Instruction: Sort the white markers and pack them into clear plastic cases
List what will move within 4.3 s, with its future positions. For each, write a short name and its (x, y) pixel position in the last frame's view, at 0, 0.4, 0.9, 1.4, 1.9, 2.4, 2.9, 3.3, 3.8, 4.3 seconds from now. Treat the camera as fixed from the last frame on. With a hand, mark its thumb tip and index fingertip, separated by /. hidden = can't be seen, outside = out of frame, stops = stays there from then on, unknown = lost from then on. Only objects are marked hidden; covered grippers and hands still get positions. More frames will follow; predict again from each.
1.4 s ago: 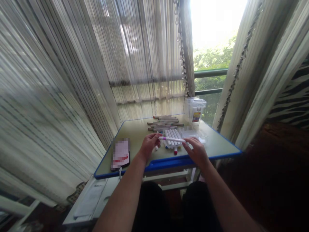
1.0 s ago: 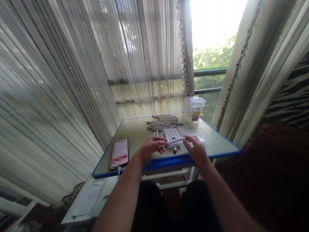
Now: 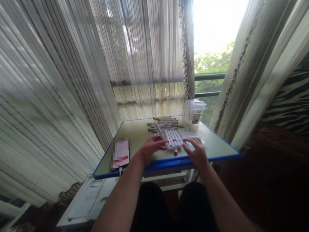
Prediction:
white marker with magenta band: (163, 137) (163, 137) (166, 141) (165, 141) (170, 141) (183, 131) (181, 134) stops
left hand: (167, 142)/(167, 141) (168, 145)/(167, 142) (158, 133)/(159, 131) (158, 132)/(158, 132) (165, 130)/(164, 128) (180, 122)/(181, 125) (175, 127)/(178, 127) stops
right hand: (183, 144)/(182, 141) (170, 150)/(170, 148) (177, 149)/(175, 149) (175, 150)/(175, 148) (179, 150)/(178, 147) (186, 138)/(185, 136) (183, 141)/(183, 138) stops

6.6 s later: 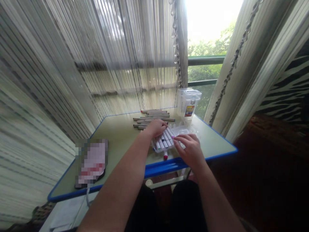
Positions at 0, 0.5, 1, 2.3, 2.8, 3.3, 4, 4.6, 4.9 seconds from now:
white marker with magenta band: (171, 135) (171, 135) (170, 135) (174, 129) (175, 117) (111, 129) (100, 141) (109, 142) (121, 145)
clear hinged plastic marker case: (173, 137) (173, 137) (173, 137) (177, 130) (178, 120) (115, 133) (106, 142) (114, 144) (125, 147)
bunch of white markers with colored caps: (165, 154) (165, 154) (165, 154) (165, 154) (165, 154) (165, 154) (172, 132) (178, 132) (182, 132)
left hand: (165, 127)/(169, 127) (165, 126)/(169, 127) (161, 127)/(168, 126) (153, 113)/(157, 116) (145, 107)/(158, 107) (32, 153)/(84, 122) (25, 165)/(67, 134) (50, 166)/(82, 137) (73, 160)/(98, 138)
right hand: (175, 141)/(173, 139) (175, 142)/(173, 143) (175, 142)/(172, 141) (199, 132)/(202, 126) (196, 127)/(203, 122) (148, 136)/(155, 126) (153, 147)/(153, 139) (164, 143)/(162, 140) (168, 140)/(166, 138)

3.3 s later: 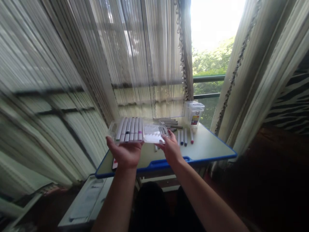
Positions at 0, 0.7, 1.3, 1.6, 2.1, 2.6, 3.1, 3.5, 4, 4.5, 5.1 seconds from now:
white marker with magenta band: (140, 129) (134, 135) (138, 137) (145, 141) (153, 147) (158, 147) stops
clear hinged plastic marker case: (143, 131) (138, 137) (141, 139) (148, 142) (155, 148) (160, 147) stops
white marker with green band: hidden hidden hidden (175, 137) (179, 136) (178, 128) (167, 128) (164, 132) (164, 130) (164, 141) (162, 142)
bunch of white markers with colored caps: (178, 137) (181, 135) (186, 136) (189, 137) (194, 137) (197, 139) stops
left hand: (107, 137)/(128, 123) (98, 145)/(115, 130) (107, 148)/(121, 133) (118, 146)/(130, 135) (135, 146)/(135, 141) (142, 150)/(139, 153) (156, 121)/(156, 123) (161, 129)/(160, 130) (161, 128)/(161, 126) (161, 135)/(162, 131) (162, 134)/(161, 135)
right hand: (164, 135)/(168, 129) (165, 146)/(165, 141) (174, 144)/(172, 142) (177, 142)/(175, 141) (181, 140)/(179, 140) (179, 129)/(179, 131) (173, 130)/(171, 131) (171, 133)/(170, 133) (172, 135)/(170, 132) (168, 147)/(166, 144) (169, 147)/(164, 144)

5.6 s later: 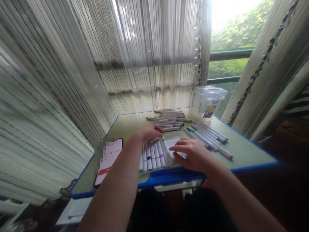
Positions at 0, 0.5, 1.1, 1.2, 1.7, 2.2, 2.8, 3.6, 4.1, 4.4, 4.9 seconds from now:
left hand: (163, 137)/(164, 135) (165, 138)/(164, 136) (164, 141)/(164, 136) (164, 141)/(164, 135) (163, 142)/(165, 135) (167, 131)/(168, 132) (172, 132)/(172, 133) (166, 138)/(168, 138) (165, 139)/(167, 138) (167, 139)/(168, 138) (169, 137)/(168, 137)
right hand: (175, 155)/(169, 153) (174, 159)/(167, 158) (173, 158)/(167, 159) (172, 159)/(167, 158) (173, 158)/(166, 157) (193, 132)/(187, 130) (192, 135)/(189, 134) (192, 135)/(191, 135) (192, 137)/(190, 138) (192, 135)/(191, 134) (184, 132)/(181, 130)

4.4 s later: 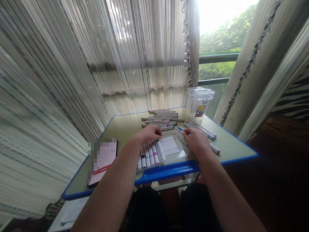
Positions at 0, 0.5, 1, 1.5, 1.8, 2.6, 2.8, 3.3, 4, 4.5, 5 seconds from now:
white marker with pale cap: (183, 133) (174, 129) (168, 129) (165, 132) (164, 133) (164, 133) (164, 134) (162, 137) (163, 132) (168, 126) (163, 129)
left hand: (160, 138)/(161, 137) (162, 136)/(162, 137) (167, 125)/(168, 124) (162, 121)/(163, 123) (161, 121)/(162, 124) (163, 123)/(163, 125) (163, 122)/(164, 124) (163, 123)/(166, 123) (164, 122)/(166, 124) (157, 139)/(163, 138) (155, 143)/(161, 143)
right hand: (184, 133)/(183, 132) (176, 131)/(173, 129) (173, 133)/(170, 131) (171, 142)/(168, 133) (171, 141)/(167, 133) (171, 142)/(167, 134) (171, 143)/(167, 134) (170, 144)/(167, 135) (173, 139)/(170, 132) (178, 131)/(175, 127) (176, 134)/(173, 131)

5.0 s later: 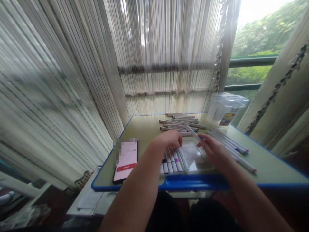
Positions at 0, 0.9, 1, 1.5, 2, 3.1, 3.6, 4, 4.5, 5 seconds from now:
white marker with green band: (183, 158) (183, 160) (183, 159) (185, 150) (187, 130) (193, 135) (192, 139) (187, 143) (188, 144) (193, 137)
white marker with pale cap: (194, 134) (193, 137) (193, 137) (194, 135) (214, 137) (203, 140) (202, 144) (205, 142) (214, 151) (225, 151)
left hand: (175, 147)/(181, 147) (177, 148)/(183, 146) (177, 147)/(183, 146) (174, 145)/(178, 144) (193, 139)/(191, 137) (187, 126)/(187, 126) (187, 128)/(186, 130) (187, 131)/(187, 134) (195, 142)/(194, 144) (181, 128)/(180, 129)
right hand: (201, 141)/(196, 137) (200, 142)/(195, 139) (200, 142)/(195, 139) (201, 141)/(196, 138) (200, 141)/(205, 144) (198, 149)/(200, 148) (195, 151)/(198, 151) (197, 148)/(200, 146) (199, 145)/(207, 150) (204, 146)/(213, 150)

